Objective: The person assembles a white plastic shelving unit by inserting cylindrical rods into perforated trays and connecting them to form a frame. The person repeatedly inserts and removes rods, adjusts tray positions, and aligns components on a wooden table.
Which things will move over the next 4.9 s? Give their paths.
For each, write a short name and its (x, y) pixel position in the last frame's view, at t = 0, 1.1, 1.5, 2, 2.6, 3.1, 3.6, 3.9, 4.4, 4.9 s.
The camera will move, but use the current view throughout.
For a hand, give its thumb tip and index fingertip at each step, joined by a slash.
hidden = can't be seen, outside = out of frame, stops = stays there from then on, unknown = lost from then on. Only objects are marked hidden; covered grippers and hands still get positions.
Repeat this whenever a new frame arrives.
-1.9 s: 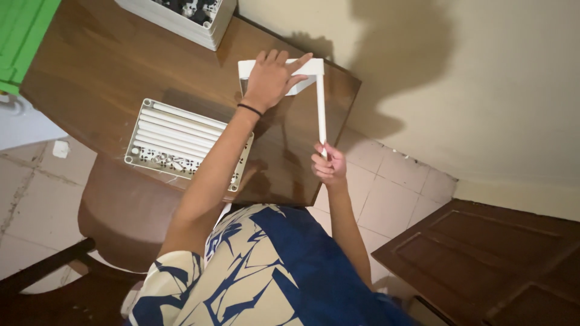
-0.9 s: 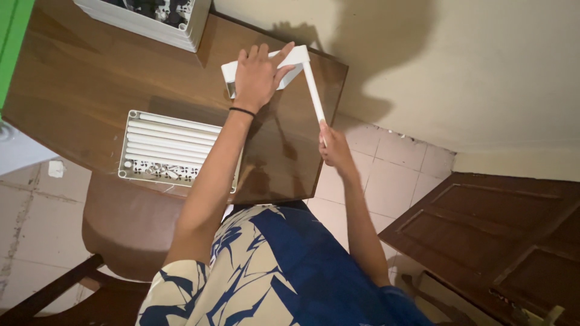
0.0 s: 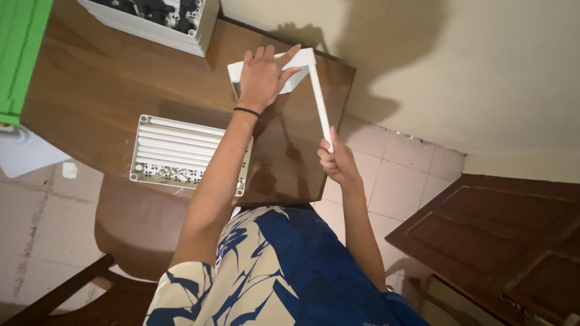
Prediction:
white plastic rod: (322, 107) (325, 107) (324, 103) (342, 109) (359, 123) (363, 132) (297, 133) (251, 163) (191, 160) (178, 156)
empty white perforated tray: (273, 72) (271, 71) (268, 70) (259, 68) (259, 92) (269, 91) (272, 100) stops
left hand: (298, 68)/(298, 43) (296, 63)/(294, 38) (294, 63)/(292, 38) (277, 59)/(276, 32) (217, 69)/(212, 59) (233, 77)/(213, 65) (249, 116)/(243, 102) (212, 150)/(211, 140) (150, 184)/(121, 175) (164, 182)/(122, 168)
right hand: (335, 128)/(330, 148) (344, 139)/(343, 162) (338, 139)/(338, 159) (352, 143)/(349, 156) (365, 155)/(359, 168) (368, 163)/(362, 174) (319, 169)/(316, 170) (281, 185)/(282, 181) (228, 177)/(232, 169) (212, 162)/(216, 154)

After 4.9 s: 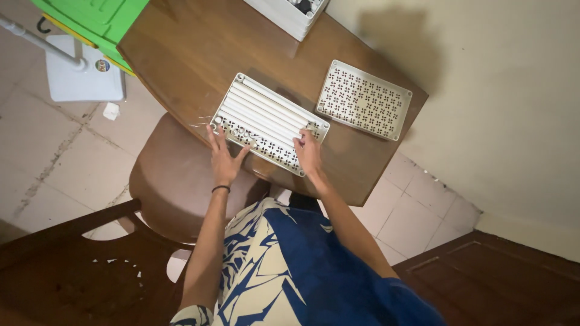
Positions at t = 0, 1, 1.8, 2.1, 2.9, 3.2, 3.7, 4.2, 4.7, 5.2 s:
white tray holding rods: (269, 126) (266, 126) (338, 158) (356, 167) (386, 105) (386, 98) (383, 99) (385, 99) stops
left hand: (251, 146)/(218, 123) (218, 127)/(203, 117) (288, 156)/(283, 146) (304, 164)/(301, 152) (331, 102)/(324, 98) (329, 95)/(326, 93) (331, 98)/(326, 93) (329, 94)/(324, 91) (332, 94)/(325, 90) (333, 93)/(325, 88)
right hand: (295, 140)/(301, 133) (301, 156)/(302, 149) (371, 182)/(365, 184) (387, 195)/(382, 196) (421, 138)/(414, 143) (420, 131)/(414, 136) (415, 130)/(409, 132) (423, 122)/(413, 122) (426, 121)/(414, 122) (429, 123)/(412, 124)

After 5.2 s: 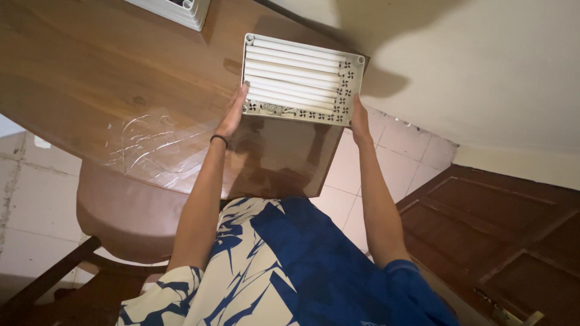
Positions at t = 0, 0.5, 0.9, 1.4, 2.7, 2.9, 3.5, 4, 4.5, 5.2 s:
white tray holding rods: (303, 80) (300, 80) (293, 84) (290, 59) (293, 33) stops
white tray stack with rods and black casters: (170, 9) (170, 9) (170, 9) (170, 9) (170, 9) (170, 9) (170, 9) outside outside (124, 72)
left hand: (244, 88)/(241, 83) (240, 99)/(240, 92) (230, 103)/(240, 104) (223, 74)/(237, 76) (191, 102)/(178, 95) (182, 131)/(165, 98) (194, 143)/(172, 106) (199, 135)/(175, 106) (190, 132)/(175, 99) (105, 111)/(117, 102)
right hand: (357, 95)/(345, 99) (354, 101)/(339, 107) (348, 105)/(328, 106) (342, 94)/(329, 95) (270, 107)/(273, 103) (242, 98)/(246, 94) (212, 19)/(224, 18) (217, 16)/(213, 27) (226, 51)/(222, 58) (239, 100)/(236, 107)

